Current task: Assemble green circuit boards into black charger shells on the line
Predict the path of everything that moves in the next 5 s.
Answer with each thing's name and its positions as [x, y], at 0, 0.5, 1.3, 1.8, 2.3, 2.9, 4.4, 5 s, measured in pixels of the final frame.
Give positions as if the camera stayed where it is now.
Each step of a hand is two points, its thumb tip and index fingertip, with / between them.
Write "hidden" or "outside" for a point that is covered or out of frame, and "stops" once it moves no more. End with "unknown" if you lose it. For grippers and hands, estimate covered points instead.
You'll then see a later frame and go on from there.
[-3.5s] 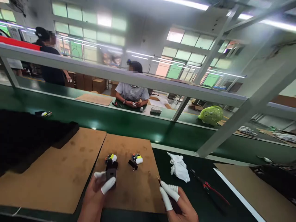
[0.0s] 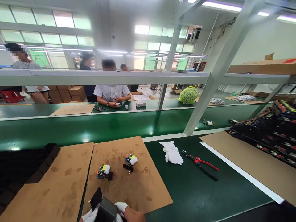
black charger shell with circuit board and end cap: hidden hidden [105, 200] [104, 204] [99, 205] [109, 190] [107, 193] [109, 195]

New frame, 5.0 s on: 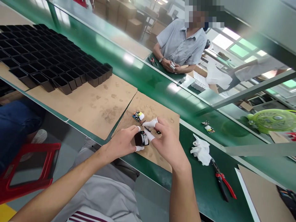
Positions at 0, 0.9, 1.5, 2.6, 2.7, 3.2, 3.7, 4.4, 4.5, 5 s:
left hand: [139, 146]/[136, 139] [134, 144]/[138, 138] [130, 144]/[138, 139] [131, 151]/[136, 147] [132, 151]/[137, 146] [130, 151]/[134, 148] [131, 151]/[136, 148] [131, 151]/[137, 147] [130, 150]/[136, 147] [131, 152]/[136, 149]
right hand: [148, 131]/[145, 131] [144, 142]/[142, 136] [140, 143]/[138, 135] [141, 150]/[140, 139] [141, 150]/[143, 139] [141, 151]/[141, 140] [143, 152]/[146, 141] [142, 152]/[143, 139] [142, 152]/[141, 140] [141, 153]/[140, 143]

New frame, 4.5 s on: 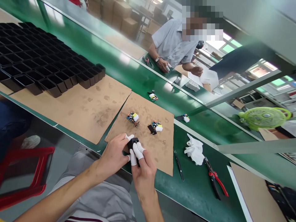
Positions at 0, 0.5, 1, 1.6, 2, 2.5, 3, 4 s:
black charger shell with circuit board and end cap: [132, 145] [131, 147] [153, 153] [144, 149] [147, 149] [139, 149] stops
left hand: [123, 154]/[128, 150] [124, 155]/[128, 152] [128, 156]/[131, 137] [130, 156]/[132, 141] [130, 153]/[132, 141] [133, 152]/[140, 150] [129, 153]/[134, 157] [128, 152]/[139, 145]
right hand: [135, 155]/[133, 143] [133, 157]/[132, 146] [160, 155]/[155, 144] [146, 157]/[148, 149] [146, 157]/[146, 149] [141, 156]/[140, 146] [136, 163]/[138, 152] [138, 160]/[138, 148]

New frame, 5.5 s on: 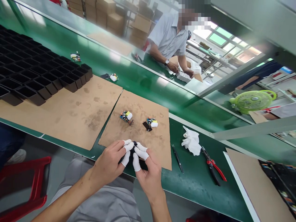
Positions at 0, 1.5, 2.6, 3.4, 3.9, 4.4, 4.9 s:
black charger shell with circuit board and end cap: [133, 150] [139, 144] [138, 142] [136, 143] [136, 143] [135, 140] [151, 143]
left hand: [126, 152]/[133, 152] [124, 150]/[130, 137] [124, 150]/[131, 138] [125, 150]/[131, 139] [125, 151]/[130, 140] [125, 150]/[130, 139] [125, 150]/[128, 137]
right hand: [136, 156]/[132, 148] [144, 146]/[141, 142] [141, 146]/[138, 141] [141, 147]/[136, 141] [136, 149]/[136, 141] [136, 148]/[135, 141] [160, 141]/[150, 136]

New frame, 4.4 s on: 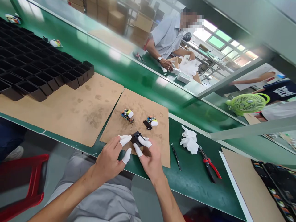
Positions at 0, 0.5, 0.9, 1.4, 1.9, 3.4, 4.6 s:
black charger shell with circuit board and end cap: [136, 139] [152, 141] [155, 145] [139, 142] [139, 141] [141, 140] [137, 140]
left hand: [126, 148]/[131, 138] [126, 148]/[130, 135] [127, 149]/[130, 137] [130, 146]/[133, 138] [139, 140]/[143, 138] [125, 139]/[128, 135] [125, 139]/[128, 137]
right hand: [137, 147]/[136, 139] [161, 140]/[150, 135] [160, 147]/[154, 138] [143, 147]/[141, 141] [143, 149]/[141, 140] [142, 147]/[142, 139] [139, 144]/[137, 142]

